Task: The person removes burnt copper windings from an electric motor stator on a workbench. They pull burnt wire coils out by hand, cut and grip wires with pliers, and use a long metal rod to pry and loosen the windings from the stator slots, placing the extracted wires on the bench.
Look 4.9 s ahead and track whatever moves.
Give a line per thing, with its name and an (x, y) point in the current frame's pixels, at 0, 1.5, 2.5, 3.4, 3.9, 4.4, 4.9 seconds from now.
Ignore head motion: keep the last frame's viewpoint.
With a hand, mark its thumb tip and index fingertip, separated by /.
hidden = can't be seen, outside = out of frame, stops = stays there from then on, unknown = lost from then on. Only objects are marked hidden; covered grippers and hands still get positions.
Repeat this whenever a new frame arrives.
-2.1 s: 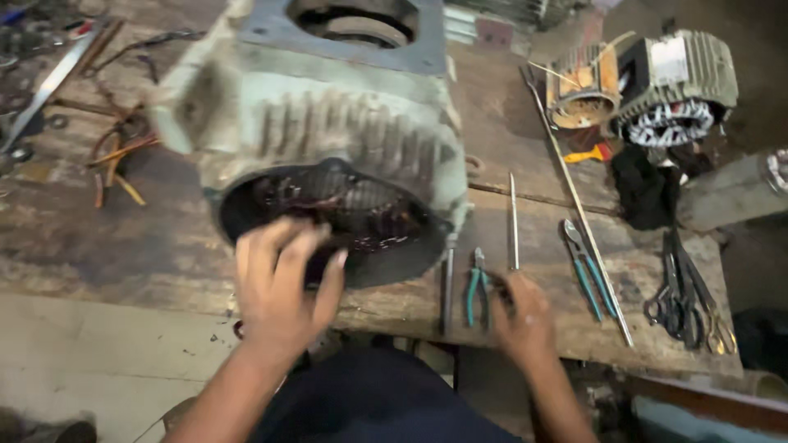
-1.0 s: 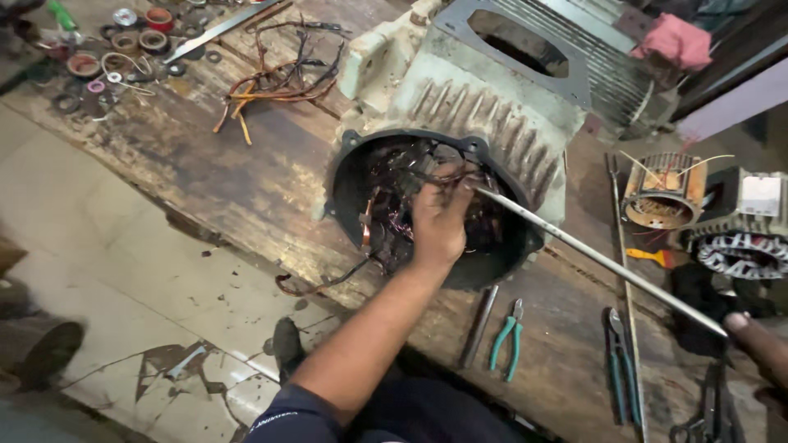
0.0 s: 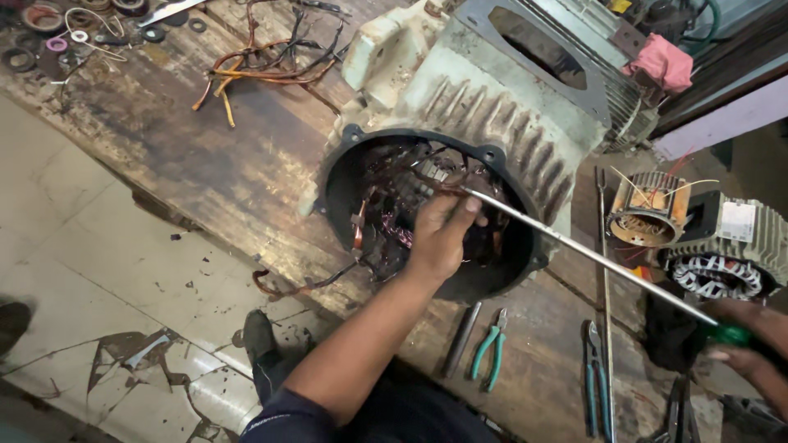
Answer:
long green-handled screwdriver: (628, 274) (631, 291) (555, 308) (563, 281) (577, 268) (576, 270) (585, 268)
long burnt winding lead wire: (425, 180) (395, 174) (393, 187) (393, 178) stops
left hand: (475, 200)/(487, 195) (457, 211)/(467, 219) (441, 240)/(456, 237) (438, 201)/(448, 203) stops
right hand: (708, 346)/(701, 304) (710, 364)/(706, 319) (591, 361)/(597, 333) (606, 337)/(611, 308) (636, 327)/(636, 289) (634, 329)/(634, 290) (640, 330)/(643, 291)

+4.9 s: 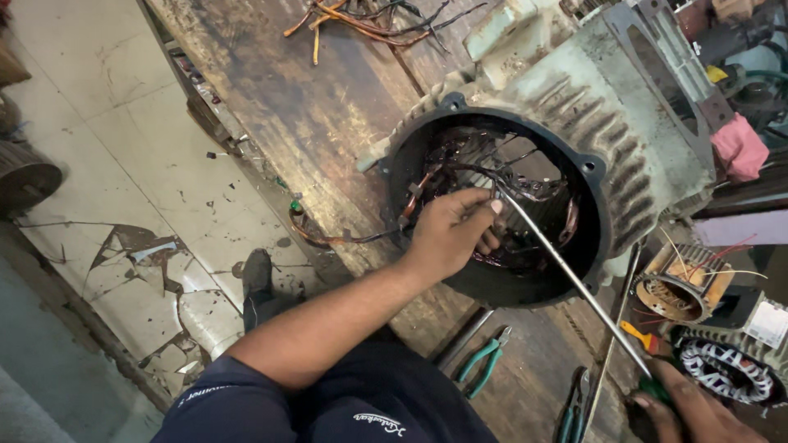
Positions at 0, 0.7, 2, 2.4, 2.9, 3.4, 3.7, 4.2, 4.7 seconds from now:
long green-handled screwdriver: (605, 317) (614, 307) (612, 295) (616, 290) (618, 266) (631, 281) (632, 275) (666, 278) (603, 281)
long burnt winding lead wire: (458, 167) (461, 167) (454, 158) (459, 155) (482, 160) (481, 160) (481, 159) (483, 158) (477, 157)
left hand: (496, 206)/(506, 209) (496, 209)/(505, 211) (482, 198)/(489, 196) (481, 192)/(489, 197) (510, 187)/(515, 198) (511, 190)/(517, 187) (511, 189)/(518, 187) (512, 187)/(515, 190) (507, 187)/(512, 192)
right hand: (642, 395)/(658, 359) (661, 385)/(666, 343) (653, 369)/(658, 324) (648, 357)/(659, 302) (672, 337)/(667, 291) (682, 349)/(675, 302) (679, 339)/(681, 299) (645, 288)/(678, 292) (604, 293)/(625, 297)

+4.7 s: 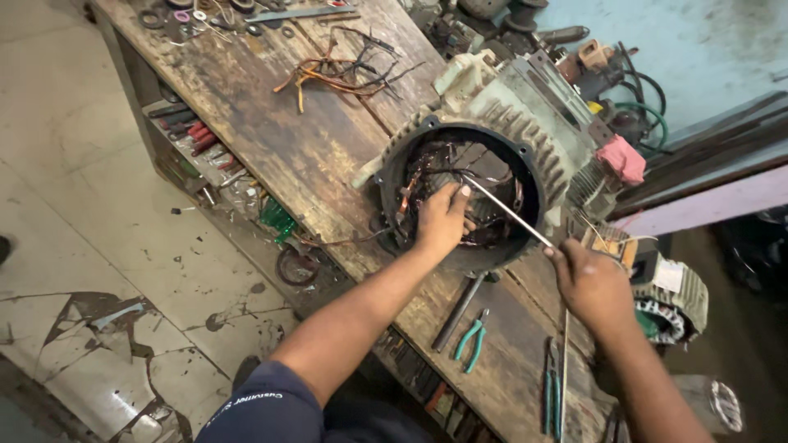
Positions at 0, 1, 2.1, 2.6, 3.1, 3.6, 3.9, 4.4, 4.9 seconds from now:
long green-handled screwdriver: (547, 244) (528, 256) (512, 268) (522, 382) (519, 374) (519, 353) (531, 355) stops
teal-handled cutting pliers: (472, 337) (472, 337) (472, 337) (472, 337) (472, 337) (472, 337) (474, 337) (487, 366) (491, 266)
left hand: (467, 189)/(470, 194) (459, 193)/(464, 196) (458, 210)/(463, 217) (443, 206)/(440, 195) (467, 240)/(471, 232) (438, 211)/(441, 209) (447, 230)/(458, 213) (460, 236)/(479, 226) (474, 252)/(493, 243)
right hand: (549, 250)/(564, 252) (528, 260)/(541, 273) (511, 287)/(519, 299) (526, 412)/(530, 397) (506, 390)/(512, 372) (498, 371)/(505, 358) (446, 354)/(471, 352) (484, 389)/(474, 389) (492, 305)/(489, 307)

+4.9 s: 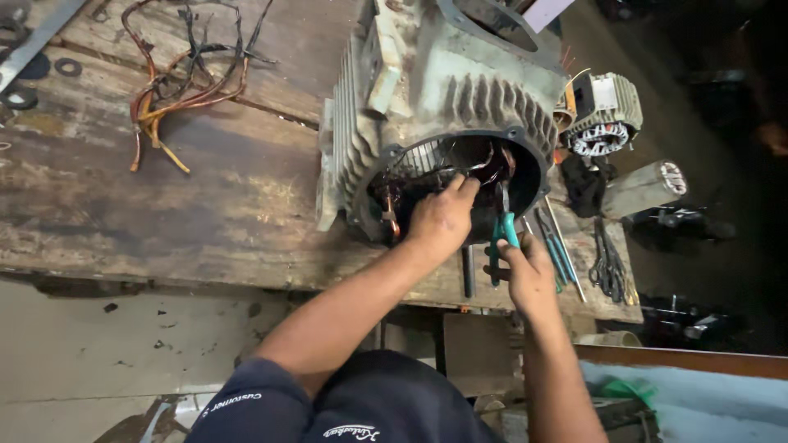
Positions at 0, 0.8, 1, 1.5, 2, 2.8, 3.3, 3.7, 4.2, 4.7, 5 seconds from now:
teal-handled cutting pliers: (504, 230) (499, 216) (505, 217) (514, 214) (517, 208) (519, 206) (509, 204) (509, 203) (517, 205) (521, 207) (512, 205)
left hand: (462, 202)/(472, 182) (464, 205)/(471, 191) (464, 206)/(473, 189) (464, 209)/(472, 193) (465, 209)/(472, 192) (474, 203)/(475, 196) (472, 194)/(473, 187) (472, 191)/(468, 186) (477, 201)/(480, 194) (482, 204)/(486, 196) (475, 229)/(479, 221)
right hand: (503, 241)/(499, 242) (500, 228)/(494, 227) (506, 224)/(501, 229) (516, 223)/(516, 235) (517, 219)/(524, 229) (514, 210)/(519, 226) (498, 199)/(497, 213) (496, 200)/(501, 213) (509, 207)/(515, 217) (509, 208)/(520, 214) (498, 209)/(503, 216)

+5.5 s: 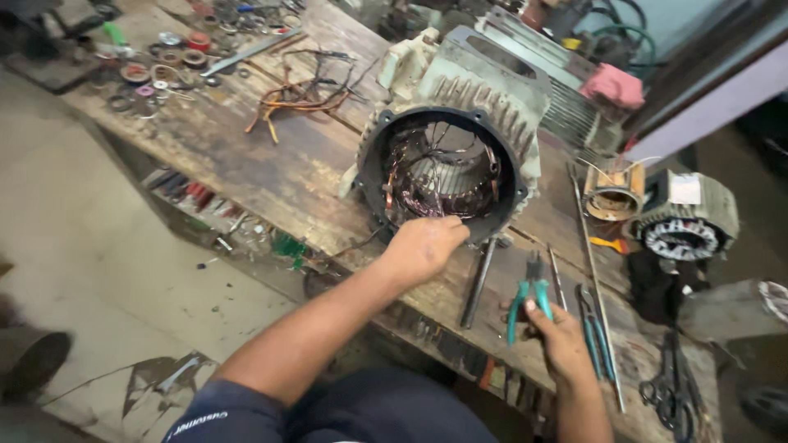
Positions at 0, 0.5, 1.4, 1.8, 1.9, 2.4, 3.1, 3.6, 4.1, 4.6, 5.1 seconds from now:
teal-handled cutting pliers: (531, 297) (521, 249) (477, 166) (485, 174) (484, 168) (485, 169) (535, 289) (568, 234) (534, 251) (543, 292) (545, 297)
short burnt wire piece: hidden hidden (463, 242) (463, 246) (465, 246) (464, 247) (447, 219) (449, 235) (236, 222) (227, 127) (279, 117)
left hand: (450, 243)/(454, 240) (411, 246)/(420, 232) (464, 224)/(466, 225) (470, 225)/(472, 228) (471, 225)/(473, 229) (471, 225)/(476, 226) (445, 216)/(447, 224) (456, 239)/(453, 236) (231, 234)/(229, 225) (236, 123)/(231, 116) (279, 118)/(280, 116)
right hand: (529, 303)/(513, 305) (525, 265)/(512, 263) (482, 182)/(498, 182) (494, 182)/(505, 185) (495, 181)/(506, 183) (474, 175)/(505, 187) (539, 298)/(528, 302) (569, 242)/(560, 240) (538, 263)/(531, 253) (541, 300)/(540, 301) (542, 308)/(542, 300)

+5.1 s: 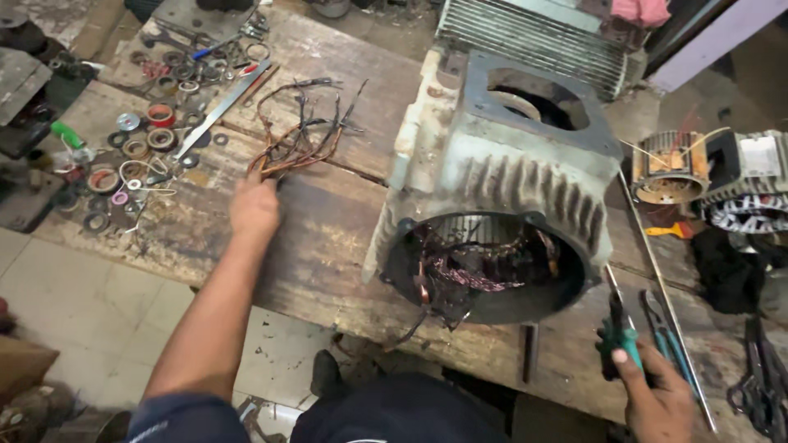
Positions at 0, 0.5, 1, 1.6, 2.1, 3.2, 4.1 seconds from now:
teal-handled cutting pliers: (619, 338) (543, 322) (525, 336) (550, 351) (463, 243) (476, 244) (467, 227)
left hand: (274, 181)/(274, 177) (490, 260)/(491, 229) (487, 234)/(479, 231) (470, 239)/(462, 237) (463, 239)/(452, 240) (457, 232)/(452, 233) (468, 234)/(456, 234)
right hand: (619, 355)/(614, 339) (559, 352)/(543, 329) (543, 367)/(527, 346) (564, 378)/(552, 352) (480, 254)/(461, 249) (502, 249)/(468, 249) (491, 215)/(473, 239)

